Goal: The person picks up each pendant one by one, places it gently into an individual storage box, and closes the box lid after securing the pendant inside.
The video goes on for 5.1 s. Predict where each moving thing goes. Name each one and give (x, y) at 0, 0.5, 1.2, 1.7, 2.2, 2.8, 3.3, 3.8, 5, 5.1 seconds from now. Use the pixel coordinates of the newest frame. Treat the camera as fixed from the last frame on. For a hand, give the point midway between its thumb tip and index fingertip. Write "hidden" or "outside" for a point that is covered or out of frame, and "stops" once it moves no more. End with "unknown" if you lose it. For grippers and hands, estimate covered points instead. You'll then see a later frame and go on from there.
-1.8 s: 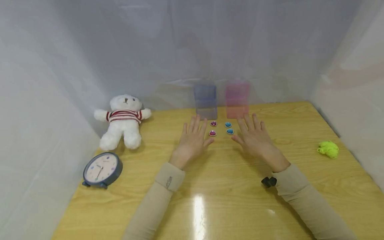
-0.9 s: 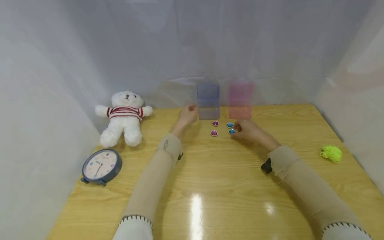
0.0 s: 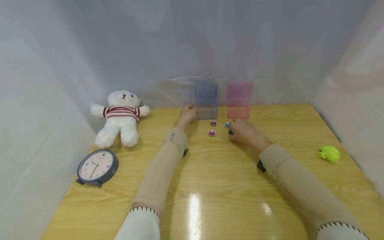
blue gem pendant: (230, 133) (229, 127) (214, 109) (208, 106) (203, 107) (199, 111) stops
right hand: (227, 134) (223, 129) (208, 111) (202, 107) (198, 108) (197, 104) (210, 110) (218, 124) stops

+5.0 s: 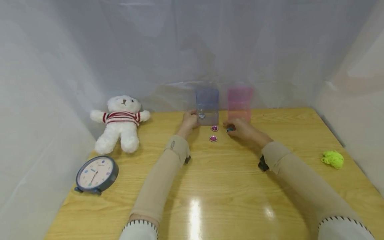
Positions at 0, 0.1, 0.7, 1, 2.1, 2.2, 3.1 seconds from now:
blue gem pendant: (230, 129) (230, 129) (225, 114) (219, 109) (211, 111) (211, 111) (212, 121)
right hand: (220, 128) (220, 128) (214, 116) (209, 110) (202, 110) (203, 111) (218, 103)

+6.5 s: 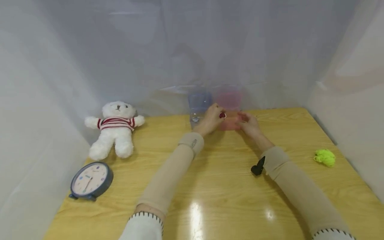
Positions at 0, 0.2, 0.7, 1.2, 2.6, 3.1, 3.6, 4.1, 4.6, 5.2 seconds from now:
magenta gem pendant: (223, 115) (224, 116) (225, 127) stops
magenta gem pendant: (209, 131) (209, 131) (209, 131) (209, 131) (210, 135) (213, 130) (219, 119) (225, 117) (230, 117) (234, 124)
left hand: (219, 115) (220, 117) (215, 113) (206, 116) (204, 137) (209, 132) (217, 121) (223, 118) (230, 118) (222, 114)

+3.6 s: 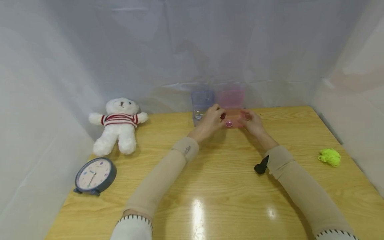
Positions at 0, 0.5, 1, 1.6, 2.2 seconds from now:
magenta gem pendant: (223, 116) (229, 113) (234, 114) (238, 121) (238, 121)
left hand: (221, 118) (226, 115) (234, 114) (226, 110) (215, 96)
right hand: (234, 115) (234, 115) (234, 115) (236, 114) (239, 94)

